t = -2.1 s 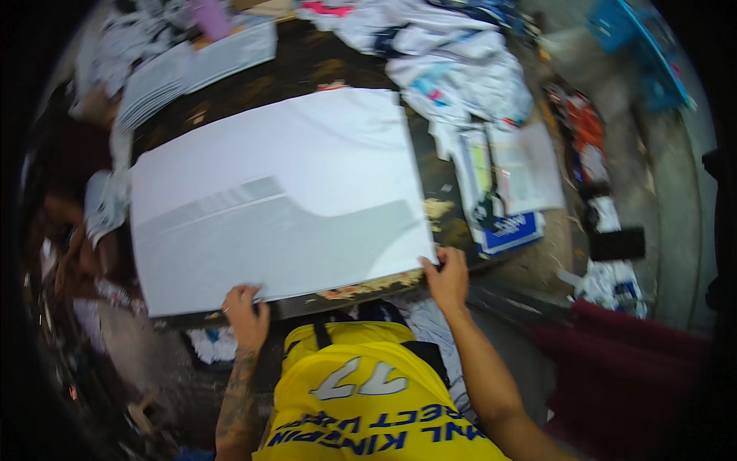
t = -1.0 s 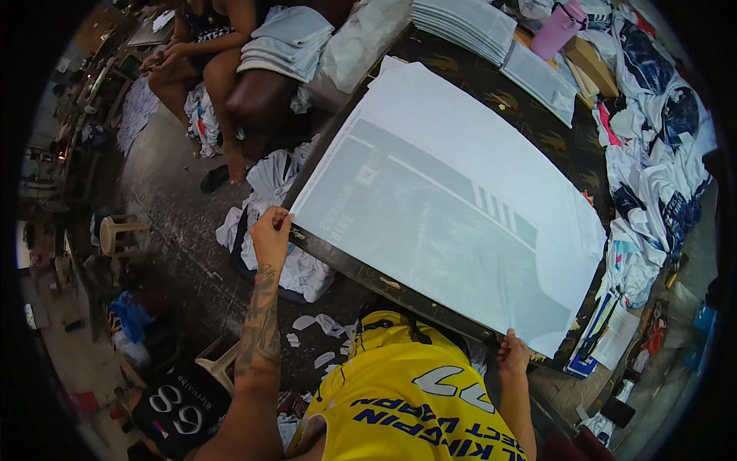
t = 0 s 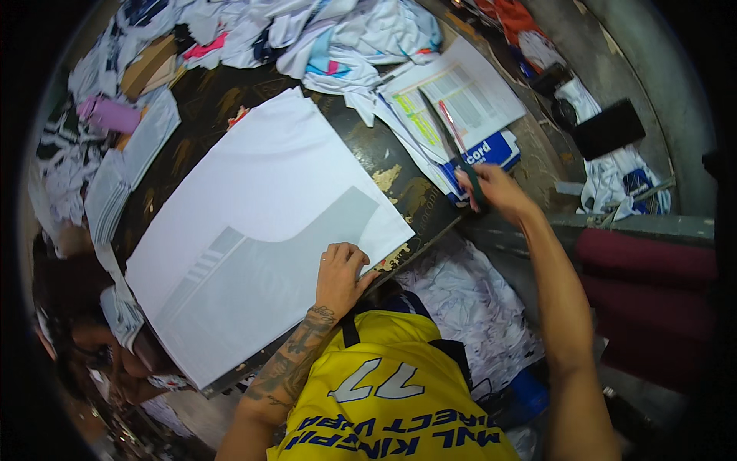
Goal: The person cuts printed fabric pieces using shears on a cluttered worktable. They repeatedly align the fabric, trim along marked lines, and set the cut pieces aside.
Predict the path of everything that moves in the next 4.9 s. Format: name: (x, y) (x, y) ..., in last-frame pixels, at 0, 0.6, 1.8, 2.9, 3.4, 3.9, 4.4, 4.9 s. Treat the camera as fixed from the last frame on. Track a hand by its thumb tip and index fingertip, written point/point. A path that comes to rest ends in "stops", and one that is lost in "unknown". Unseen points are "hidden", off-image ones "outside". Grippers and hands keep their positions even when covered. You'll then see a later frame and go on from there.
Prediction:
large green-handled shears: (457, 152) (404, 273) (355, 279) (412, 234) (406, 226) (418, 206) (382, 164) (385, 162)
left hand: (372, 274)/(364, 264) (365, 271)/(363, 265) (331, 266)/(343, 261) (353, 252)/(356, 234) (350, 256)/(354, 233) (313, 197)/(310, 181) (407, 232)/(385, 212) (409, 230)/(384, 210)
right hand: (456, 192)/(462, 191) (409, 325)/(419, 310) (316, 309)/(330, 321) (434, 278)/(447, 273) (427, 272)/(453, 269) (453, 240)/(483, 241) (437, 150)/(436, 129) (436, 157)/(437, 129)

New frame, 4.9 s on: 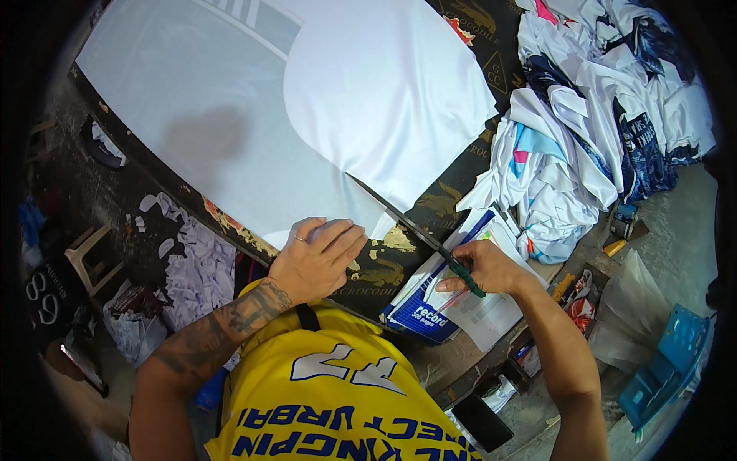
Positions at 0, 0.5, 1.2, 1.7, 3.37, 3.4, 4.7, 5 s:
large green-handled shears: (419, 232) (394, 210) (343, 206) (285, 179) (335, 55) (329, 52) outside outside
grey printed fabric panel: (248, 121) (245, 124) (232, 93) (213, 91) (212, 86) (212, 88) (228, 99) (228, 99)
left hand: (343, 271)/(359, 238) (346, 269)/(362, 240) (294, 270)/(313, 250) (206, 223)/(215, 220) (261, 109)/(283, 73) (262, 110)/(284, 74) unknown
right hand: (435, 290)/(458, 277) (411, 272)/(443, 260) (335, 274)/(375, 269) (239, 237)/(282, 260) (336, 99)/(394, 103) (329, 91)/(386, 96) (209, 4)/outside outside

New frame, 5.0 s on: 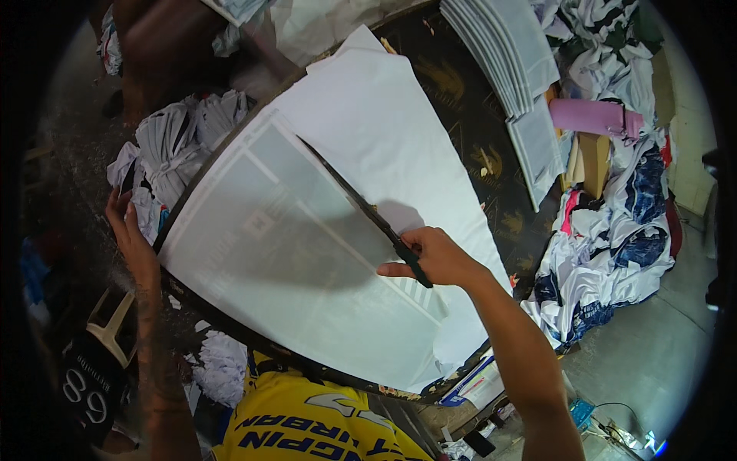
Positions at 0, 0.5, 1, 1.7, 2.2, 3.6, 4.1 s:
large green-handled shears: (372, 213) (341, 171) (422, 375) (361, 400) (329, 391) (359, 378) (374, 375)
grey printed fabric panel: (317, 259) (317, 259) (317, 259) (345, 272) (348, 270) (377, 330) (377, 330)
white fabric offcut: hidden (404, 144) (478, 297) outside hidden hidden hidden
left hand: (126, 204)/(116, 186) (136, 197)/(127, 181) (441, 234)/(441, 179) (440, 351)/(444, 350) (379, 368)/(383, 365) (397, 357)/(409, 344) (397, 358)/(408, 343)
right hand: (381, 279)/(423, 273) (340, 227)/(388, 227) (395, 390)/(389, 399) (338, 410)/(325, 419) (305, 408)/(300, 407) (348, 388)/(329, 382) (370, 381)/(344, 382)

